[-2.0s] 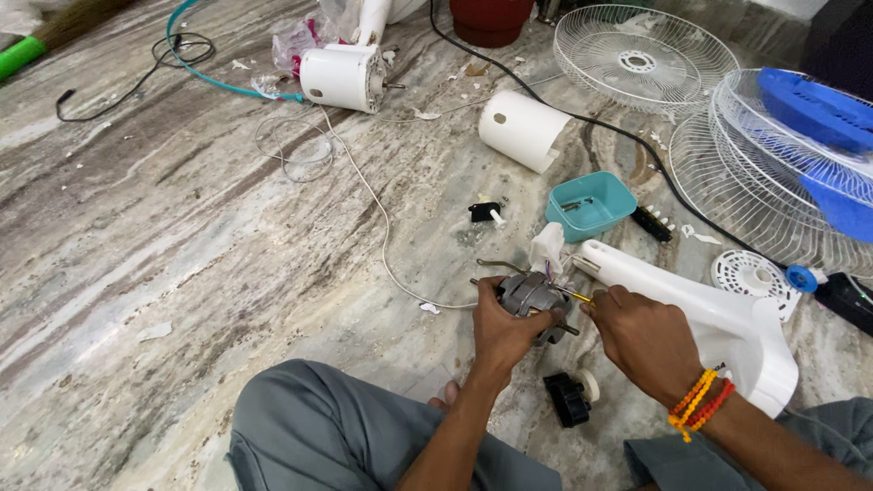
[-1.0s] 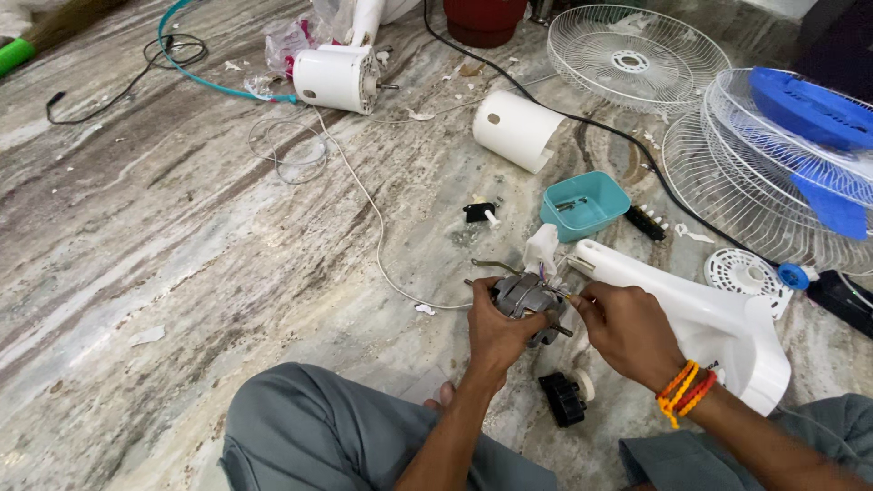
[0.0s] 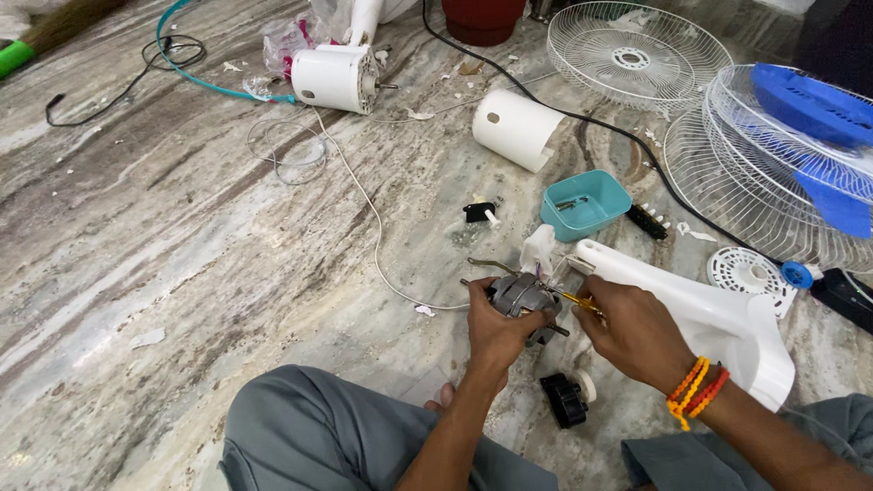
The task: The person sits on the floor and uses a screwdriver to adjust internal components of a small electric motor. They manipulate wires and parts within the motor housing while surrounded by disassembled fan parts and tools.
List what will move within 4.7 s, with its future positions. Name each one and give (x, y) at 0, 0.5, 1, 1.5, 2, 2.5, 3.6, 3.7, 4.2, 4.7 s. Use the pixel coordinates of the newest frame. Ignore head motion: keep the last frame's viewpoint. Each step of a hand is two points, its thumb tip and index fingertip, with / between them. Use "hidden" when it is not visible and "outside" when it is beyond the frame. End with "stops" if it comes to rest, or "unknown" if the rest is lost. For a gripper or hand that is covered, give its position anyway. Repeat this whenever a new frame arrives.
grey electric fan motor: (524, 303) (524, 302) (528, 305) (527, 302) (510, 290) (507, 284) (496, 281) (495, 282) (497, 281) (505, 272)
yellow screwdriver: (578, 301) (569, 297) (579, 300) (577, 301) (597, 301) (571, 316) (576, 348) stops
white fan stand body: (698, 315) (698, 315) (698, 315) (698, 315) (684, 304) (678, 301) (652, 319) stops
white plastic pivot bracket: (539, 250) (539, 250) (539, 250) (539, 250) (529, 220) (523, 213) (507, 202) stops
left hand: (551, 313)/(501, 283) (551, 312)/(501, 282) (556, 319)/(506, 284) (553, 312)/(505, 282) (501, 269)/(490, 263) (491, 257)/(488, 260) (473, 247)/(476, 267) (471, 247)/(475, 266) (477, 247)/(476, 268) (485, 245)/(490, 258)
right hand: (576, 314)/(587, 305) (578, 313)/(590, 310) (577, 301)/(585, 305) (577, 304)/(582, 303) (605, 318)/(601, 307) (575, 321)/(582, 321) (568, 211)/(561, 210) (568, 215)/(564, 215) (572, 226)/(571, 225) (557, 196)/(555, 187)

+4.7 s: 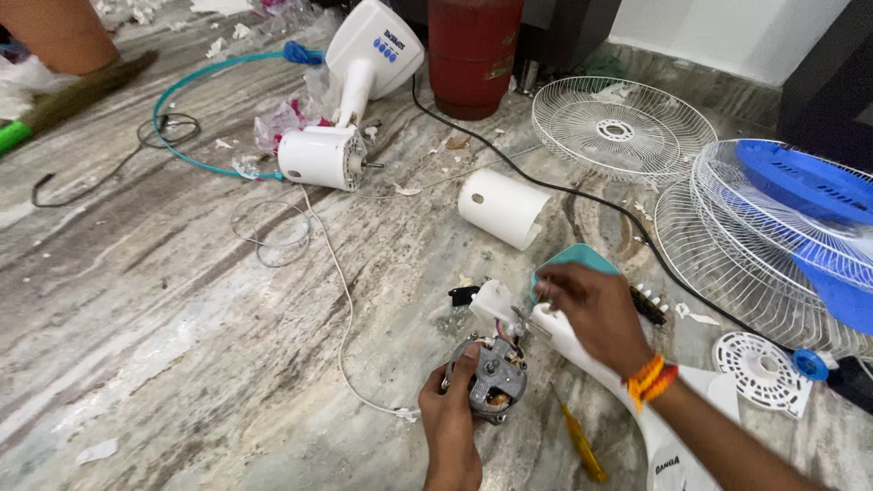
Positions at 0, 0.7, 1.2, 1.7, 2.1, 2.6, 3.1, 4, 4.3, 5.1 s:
grey electric fan motor: (491, 376) (489, 382) (499, 378) (486, 382) (481, 394) (476, 398) (479, 387) (479, 392) (477, 392) (473, 397)
white plastic pivot bracket: (492, 301) (511, 323) (524, 327) (513, 329) (504, 330) (492, 325) (490, 317) stops
small metal screw: hidden hidden hidden hidden hidden hidden (515, 340) (511, 374) (506, 378) (504, 380)
left hand: (467, 349)/(474, 356) (477, 361)/(473, 376) (491, 356)/(476, 379) (486, 359)/(476, 383) (472, 365)/(484, 384) (466, 360)/(471, 371) (459, 363)/(450, 373) (455, 361)/(449, 373) (452, 363)/(447, 374) (447, 362)/(447, 375)
right hand: (544, 289)/(541, 277) (505, 360)/(504, 350) (526, 369)/(519, 347) (515, 366)/(511, 347) (503, 383)/(500, 359) (499, 377)/(487, 350) (530, 352)/(525, 339) (523, 389)/(525, 375) (521, 395)/(519, 381) (516, 386)/(511, 381)

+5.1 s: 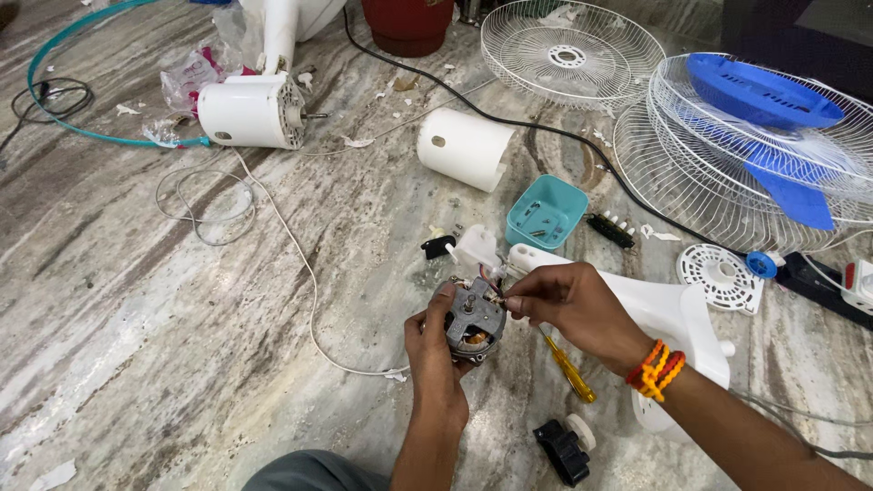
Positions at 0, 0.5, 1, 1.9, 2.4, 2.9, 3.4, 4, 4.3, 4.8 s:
yellow screwdriver: (566, 366) (566, 366) (566, 366) (566, 366) (566, 366) (573, 313) (593, 268) (557, 272) (554, 275) (549, 274)
white plastic pivot bracket: (476, 248) (479, 251) (496, 254) (486, 255) (484, 253) stops
right hand: (513, 305)/(507, 302) (514, 296)/(507, 305) (513, 293)/(518, 306) (522, 311)/(512, 292) (548, 309)/(548, 315) (584, 326)/(583, 321) (594, 263)/(586, 259) (547, 277)/(547, 267) (545, 278)/(545, 269) (535, 274)/(560, 221)

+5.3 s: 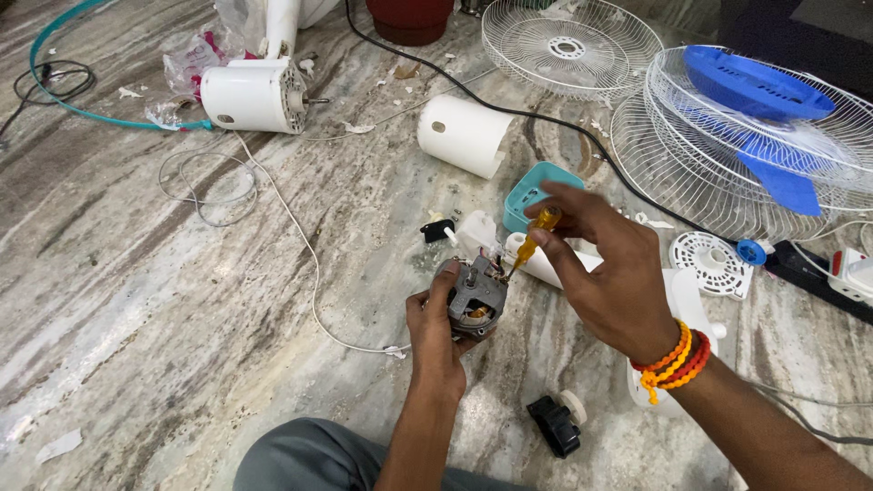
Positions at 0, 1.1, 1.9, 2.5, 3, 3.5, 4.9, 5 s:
yellow screwdriver: (536, 236) (534, 240) (523, 240) (516, 239) (513, 235) (513, 241) (510, 241) (508, 245)
right hand: (535, 235)/(541, 196) (530, 239)/(540, 205) (521, 241)/(524, 201) (517, 238)/(517, 194) (522, 235)/(514, 189) (514, 230)/(515, 197) (514, 233)/(512, 202) (509, 235)/(514, 208)

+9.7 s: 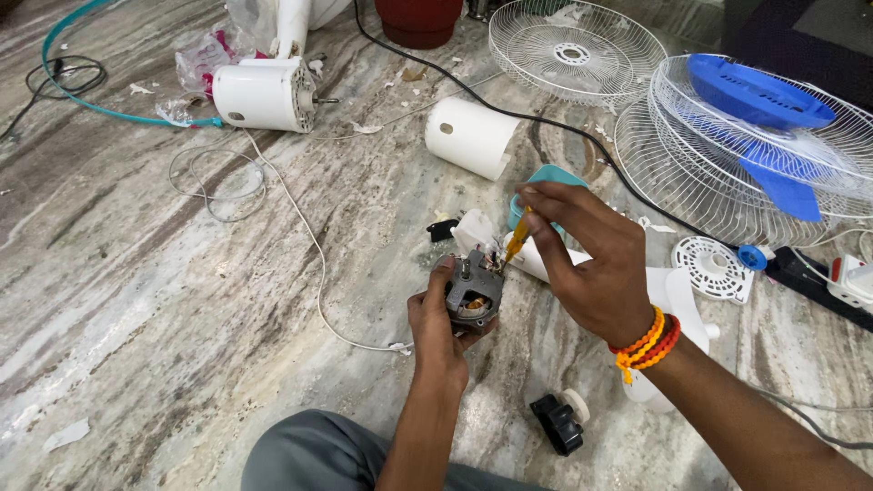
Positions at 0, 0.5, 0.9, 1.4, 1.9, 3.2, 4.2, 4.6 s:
yellow screwdriver: (518, 237) (513, 239) (514, 245) (525, 230) (527, 226) (538, 228) stops
right hand: (525, 220)/(521, 195) (511, 235)/(512, 203) (512, 235)/(515, 209) (533, 218)/(525, 191) (531, 223)/(527, 192) (546, 222)/(538, 193) stops

